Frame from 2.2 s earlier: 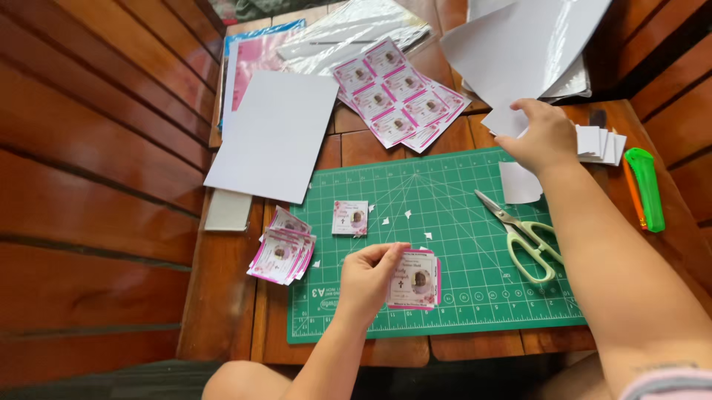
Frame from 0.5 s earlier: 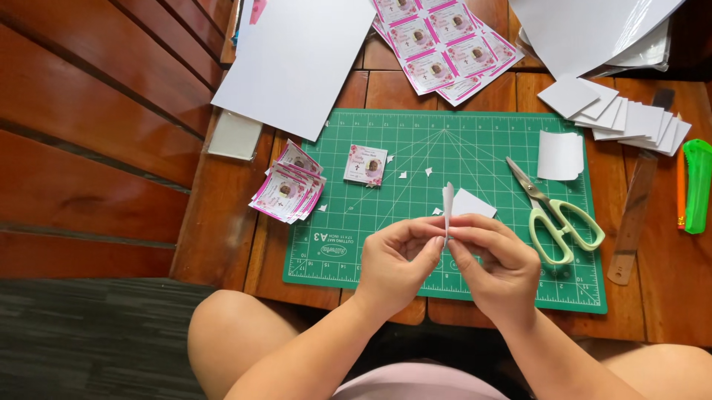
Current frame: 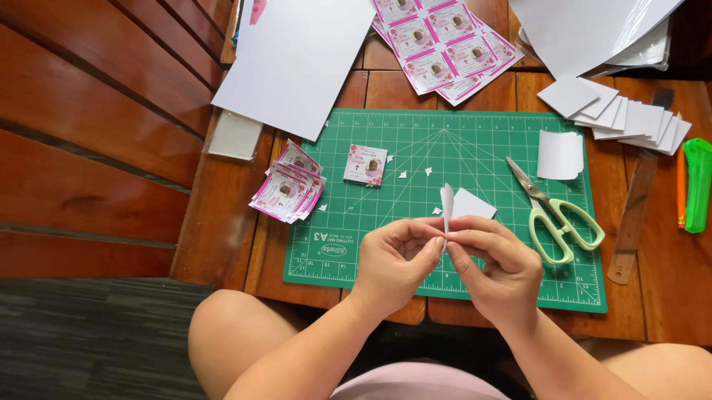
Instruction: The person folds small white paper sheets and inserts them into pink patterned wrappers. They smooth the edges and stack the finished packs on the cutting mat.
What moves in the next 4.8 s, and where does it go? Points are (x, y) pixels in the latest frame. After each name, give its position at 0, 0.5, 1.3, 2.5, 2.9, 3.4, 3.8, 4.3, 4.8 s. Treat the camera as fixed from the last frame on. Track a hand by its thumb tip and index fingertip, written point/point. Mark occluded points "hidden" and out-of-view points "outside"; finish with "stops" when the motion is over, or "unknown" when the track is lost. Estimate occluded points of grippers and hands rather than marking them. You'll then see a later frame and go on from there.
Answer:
pink printed photo sticker: (446, 214) (446, 215) (447, 214) (448, 214) (447, 214) (432, 218) (432, 219) (411, 224) (408, 227)
left hand: (445, 240)/(447, 238) (443, 245)/(446, 243) (442, 245)/(446, 244) (442, 246)/(445, 245) (441, 247)/(443, 247) (438, 250)/(443, 250) (439, 250)/(439, 246) (381, 216)/(378, 189) (416, 248)/(412, 247)
right hand: (445, 246)/(449, 236) (446, 251)/(448, 242) (446, 250)/(450, 244) (449, 251)/(451, 245) (447, 253)/(449, 247) (446, 255)/(449, 246) (455, 237)/(454, 238) (428, 244)/(424, 250) (428, 244)/(430, 246)

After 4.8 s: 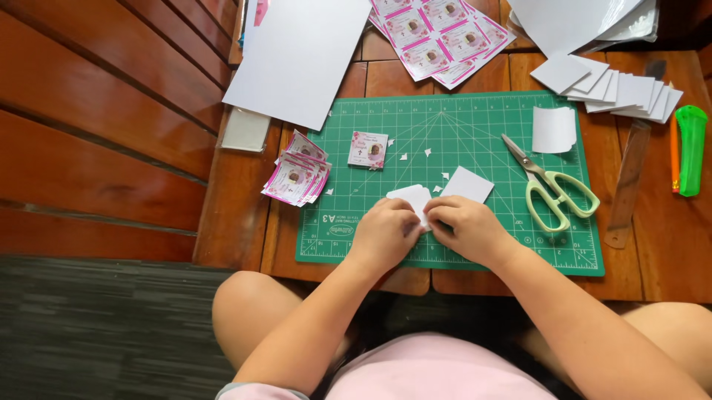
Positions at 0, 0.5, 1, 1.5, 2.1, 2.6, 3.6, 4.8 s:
left hand: (419, 226)/(416, 225) (413, 230)/(407, 232) (411, 227)/(408, 228) (406, 228)/(398, 230) (404, 223)/(394, 226) (404, 225)/(394, 227) (379, 225)/(390, 234) (401, 212)/(398, 208)
right hand: (430, 221)/(432, 223) (428, 222)/(430, 219) (428, 225)/(432, 221) (427, 223)/(435, 221) (430, 219)/(435, 216) (430, 220)/(435, 216) (454, 215)/(438, 226) (420, 211)/(423, 214)

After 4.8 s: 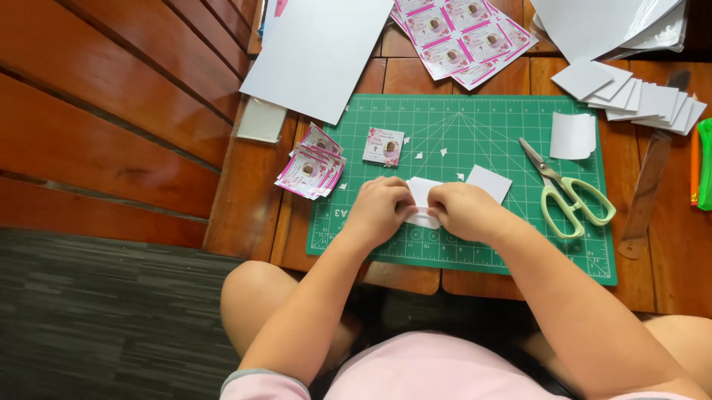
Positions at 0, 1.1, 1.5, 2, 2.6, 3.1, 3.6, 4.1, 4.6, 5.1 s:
pink printed photo sticker: (423, 203) (423, 203) (425, 171) (419, 192) (425, 200) (414, 195) (421, 199) (418, 199) (406, 193) (405, 193)
white square board: (487, 187) (487, 187) (487, 187) (487, 187) (492, 191) (526, 169) (512, 170) (472, 177) (485, 195) (490, 196)
left hand: (414, 211)/(411, 207) (406, 211)/(404, 201) (382, 186)/(366, 179) (409, 198)/(417, 195) (414, 202)/(414, 194) (408, 195)/(406, 186) (412, 200)/(412, 193) (414, 203)/(412, 194) (400, 199)/(399, 183) (398, 198)/(396, 189)
right hand: (433, 210)/(436, 213) (443, 220)/(444, 214) (434, 190)/(437, 193) (408, 213)/(404, 209) (497, 215)/(499, 174) (573, 179)/(493, 167) (553, 172)/(493, 179) (473, 209)/(485, 171) (502, 221)/(483, 172) (503, 223)/(486, 195)

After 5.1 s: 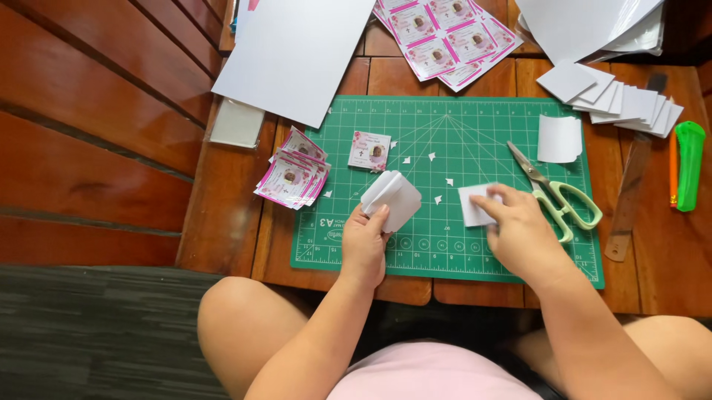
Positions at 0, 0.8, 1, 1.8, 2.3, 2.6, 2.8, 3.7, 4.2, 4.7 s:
pink printed photo sticker: (392, 201) (412, 204) (413, 206) stops
white square board: (481, 204) (425, 210) (422, 210) stops
left hand: (385, 206)/(383, 196) (413, 217)/(413, 199) (417, 226)/(416, 203) (409, 220)/(412, 197) stops
right hand: (492, 229)/(474, 201) (424, 234)/(447, 189) (414, 235)/(439, 192) stops

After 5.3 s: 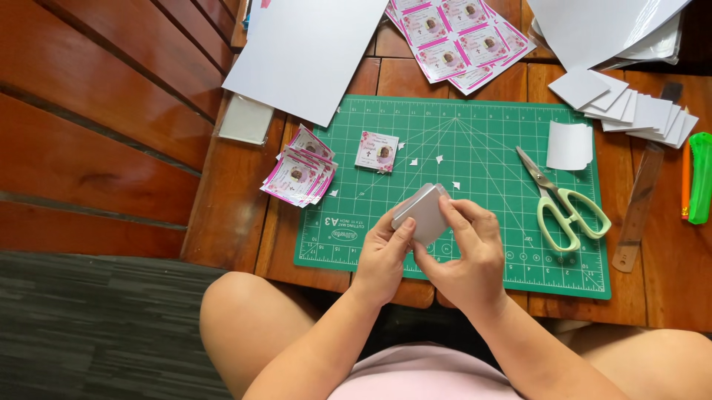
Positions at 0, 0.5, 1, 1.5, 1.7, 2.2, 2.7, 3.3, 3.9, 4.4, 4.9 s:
pink printed photo sticker: (419, 213) (419, 212) (418, 214) (418, 214) (418, 216) (435, 242) (429, 235) (427, 243) (438, 246) (439, 222) (450, 275)
white square board: (423, 217) (422, 216) (421, 217) (421, 217) (421, 219) (435, 246) (428, 240) (427, 247) (440, 251) (437, 227) (450, 277)
white sticker backing paper: hidden hidden hidden hidden hidden hidden hidden hidden hidden (455, 213) (461, 243)
left hand: (410, 221)/(415, 200) (408, 221)/(413, 199) (409, 223)/(415, 200) (408, 223)/(413, 201) (412, 221)/(418, 203) (428, 238)/(431, 228) (430, 227)/(420, 227) (433, 236)/(424, 231) (433, 252)/(435, 239) (423, 229)/(419, 220) (436, 266)/(434, 260)
right hand: (418, 236)/(444, 199) (416, 236)/(442, 200) (415, 237)/(441, 201) (415, 237)/(441, 202) (416, 237)/(440, 202) (440, 240)/(442, 227) (434, 228)/(449, 231) (430, 232)/(441, 235) (434, 251)/(449, 242) (489, 225)/(469, 224) (453, 267)/(445, 262)

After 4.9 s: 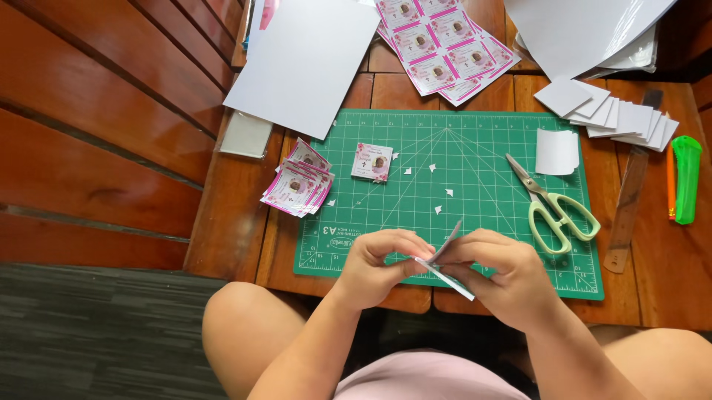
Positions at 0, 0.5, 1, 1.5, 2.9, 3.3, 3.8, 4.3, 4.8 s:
pink printed photo sticker: (443, 277) (420, 219) (399, 207) (425, 213) (433, 253) (440, 245) (444, 252) (438, 248) (442, 228)
white square board: (443, 279) (421, 225) (398, 210) (425, 216) (433, 255) (440, 245) (444, 255) (438, 251) (444, 230)
white sticker backing paper: (447, 242) (488, 208) (567, 136) (546, 134) stops
left hand: (429, 268)/(427, 262) (401, 226)/(406, 220) (381, 216)/(387, 210) (415, 229)/(410, 226) (430, 247)/(424, 240) (417, 267)/(410, 211) (413, 249)/(417, 238) (408, 244)/(414, 235) (420, 247)/(421, 235)
right hand: (445, 268)/(437, 264) (523, 206)/(517, 207) (573, 142)/(589, 133) (444, 230)/(434, 212) (434, 256)/(443, 253) (437, 252)/(442, 246) (439, 255)/(453, 260) (448, 250)/(459, 208) (425, 258)/(465, 200)

